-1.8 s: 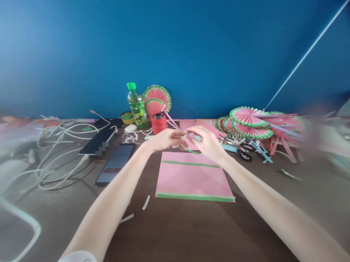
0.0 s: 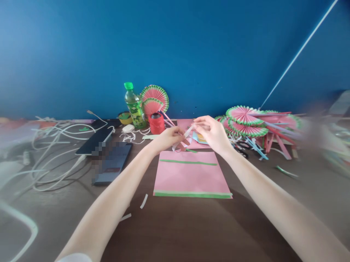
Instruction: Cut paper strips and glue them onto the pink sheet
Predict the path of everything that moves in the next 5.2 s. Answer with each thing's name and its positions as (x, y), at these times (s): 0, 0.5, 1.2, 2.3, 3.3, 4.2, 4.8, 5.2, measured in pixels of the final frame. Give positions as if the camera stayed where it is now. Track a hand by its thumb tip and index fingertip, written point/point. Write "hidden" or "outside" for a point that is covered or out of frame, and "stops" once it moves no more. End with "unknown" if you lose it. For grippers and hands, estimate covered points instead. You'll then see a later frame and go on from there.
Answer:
black-handled scissors: (240, 151) (240, 151) (236, 136) (221, 141) (214, 142) stops
left hand: (187, 138)/(186, 137) (186, 135)/(183, 134) (189, 136)/(184, 135) (186, 136)/(185, 135) (189, 140)/(193, 137) stops
right hand: (196, 127)/(196, 124) (249, 146)/(240, 143) (245, 138)/(233, 134) (225, 146)/(215, 144) (220, 146)/(209, 144) stops

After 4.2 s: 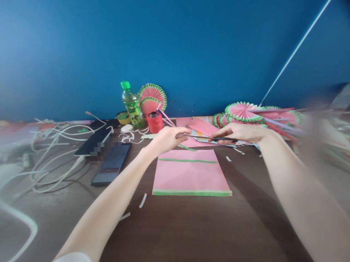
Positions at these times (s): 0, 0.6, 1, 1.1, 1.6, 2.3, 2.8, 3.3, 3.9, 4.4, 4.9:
thin white tape roll: (178, 138) (178, 139) (178, 138) (178, 138) (179, 138) (179, 140) (175, 135) (177, 140) (184, 139) (191, 136) (186, 137)
black-handled scissors: (212, 138) (213, 139) (213, 137) (213, 137) (213, 138) (211, 140) (225, 135) (226, 139) stops
left hand: (187, 138)/(190, 135) (186, 139)/(190, 135) (186, 138)/(190, 134) (186, 138)/(190, 134) (186, 139)/(191, 135) (181, 139)/(188, 139) (180, 132)/(183, 131) (183, 135)/(186, 132) (190, 136)/(185, 135) (196, 143)/(189, 141) (193, 137)/(186, 137)
right hand: (218, 142)/(209, 142) (219, 143)/(209, 143) (218, 141)/(209, 142) (217, 141)/(208, 143) (218, 142)/(209, 142) (216, 145)/(210, 145) (225, 137)/(222, 137) (228, 140)/(224, 137) (193, 129)/(192, 131) (191, 127)/(195, 134) (191, 133)/(189, 132)

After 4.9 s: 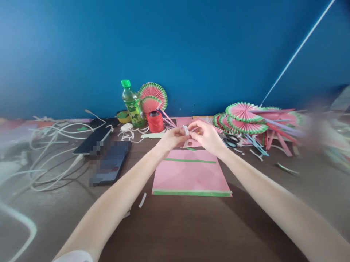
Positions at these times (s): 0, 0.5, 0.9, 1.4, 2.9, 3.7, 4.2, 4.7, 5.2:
left hand: (193, 137)/(186, 136) (191, 136)/(188, 135) (187, 135)/(185, 135) (190, 140)/(189, 137) (189, 136)/(190, 132) (191, 137)/(191, 131) (190, 138)/(190, 130) (187, 139)/(188, 131) (187, 139)/(189, 128)
right hand: (192, 133)/(189, 131) (189, 134)/(191, 133) (188, 134)/(190, 136) (190, 136)/(195, 131) (189, 135)/(193, 129) (188, 135)/(191, 128) (190, 133)/(193, 128) (188, 135)/(190, 129) (191, 128)/(195, 126)

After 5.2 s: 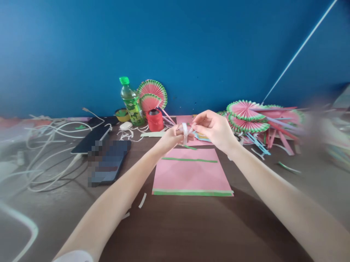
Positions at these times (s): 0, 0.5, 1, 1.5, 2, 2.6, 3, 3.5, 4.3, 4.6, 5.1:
thin white tape roll: (185, 134) (184, 132) (190, 140) (192, 136) (186, 135) (147, 145) (144, 143) stops
short white tape piece: hidden hidden (196, 127) (201, 123) (206, 141) (193, 144) (189, 142) (199, 149) (203, 156) stops
left hand: (188, 138)/(190, 127) (186, 137)/(189, 129) (191, 135)/(191, 141) (186, 130)/(195, 126) (180, 130)/(185, 123) (158, 142)/(158, 140) (187, 143)/(186, 147) (191, 150)/(191, 154) (193, 155)/(194, 157) stops
right hand: (192, 127)/(196, 124) (189, 133)/(192, 131) (200, 118)/(204, 115) (203, 120)/(207, 116) (212, 139)/(215, 136) (191, 139)/(193, 135) (188, 135)/(196, 135) (203, 147)/(204, 146) (211, 155)/(212, 157) (211, 159)/(214, 161) (211, 159)/(214, 161)

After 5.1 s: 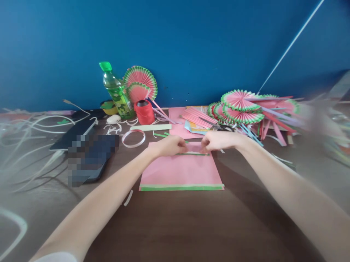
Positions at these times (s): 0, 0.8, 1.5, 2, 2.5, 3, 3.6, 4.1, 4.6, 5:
right hand: (202, 153)/(206, 155) (201, 156)/(205, 155) (200, 157)/(204, 155) (203, 155)/(206, 156) (205, 154)/(206, 156) (205, 150)/(208, 151) (207, 150)/(210, 150) (207, 150)/(210, 150) (208, 149)/(209, 151) (211, 150)/(205, 150)

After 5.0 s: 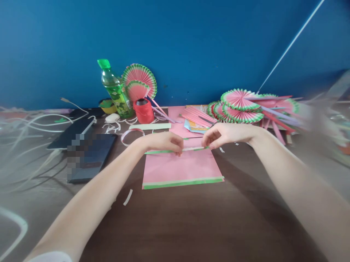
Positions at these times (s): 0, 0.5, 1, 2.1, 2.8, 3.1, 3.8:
right hand: (211, 149)/(204, 149) (209, 146)/(198, 146) (202, 146)/(199, 146) (201, 152)/(194, 157) (201, 153)/(192, 158) (201, 153)/(192, 158) (199, 153)/(188, 156)

